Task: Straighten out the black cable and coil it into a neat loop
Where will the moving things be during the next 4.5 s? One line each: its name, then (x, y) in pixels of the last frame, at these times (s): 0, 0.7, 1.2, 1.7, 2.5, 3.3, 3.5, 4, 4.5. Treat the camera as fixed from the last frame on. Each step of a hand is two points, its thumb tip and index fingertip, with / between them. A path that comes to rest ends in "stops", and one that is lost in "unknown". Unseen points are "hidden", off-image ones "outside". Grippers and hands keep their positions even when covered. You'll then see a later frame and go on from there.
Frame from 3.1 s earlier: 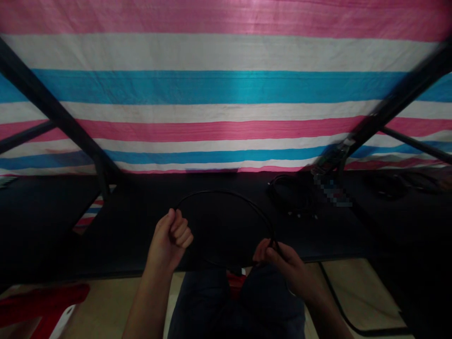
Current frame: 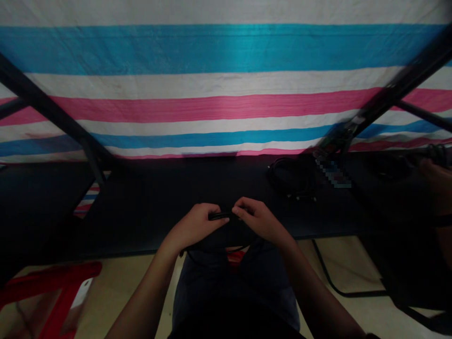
black cable: (222, 235) (235, 213) (229, 202) (230, 199) (230, 192) (286, 169) (295, 167) hidden hidden
stack of coiled black cables: (291, 178) (291, 178) (291, 178) (291, 178) (291, 178) (291, 178) (291, 178) (291, 176) (260, 186)
left hand: (229, 218)/(220, 226) (213, 211)/(213, 205) (206, 187)/(203, 198) (200, 181)/(207, 187) (200, 191)/(206, 194) unknown
right hand: (230, 210)/(234, 216) (273, 178)/(270, 185) (260, 190)/(248, 196) (253, 194)/(250, 196) (263, 180)/(254, 182) (306, 180)/(311, 175) (310, 178)/(312, 175) (299, 175)/(309, 172) (272, 187)/(274, 176)

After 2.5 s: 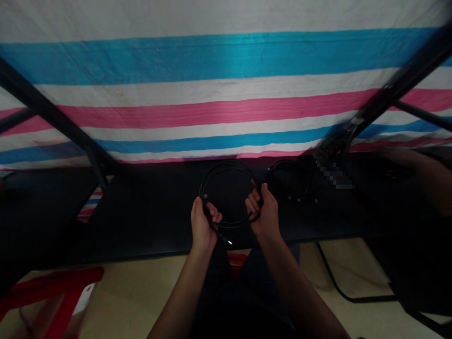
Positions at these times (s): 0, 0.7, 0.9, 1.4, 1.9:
black cable: (230, 195) (286, 171) (295, 168) hidden hidden
stack of coiled black cables: (292, 181) (292, 181) (292, 181) (291, 178) (260, 188)
right hand: (262, 182)/(254, 184) (307, 182)/(312, 176) (310, 179)/(313, 176) (300, 176)/(310, 173) (273, 189)/(275, 178)

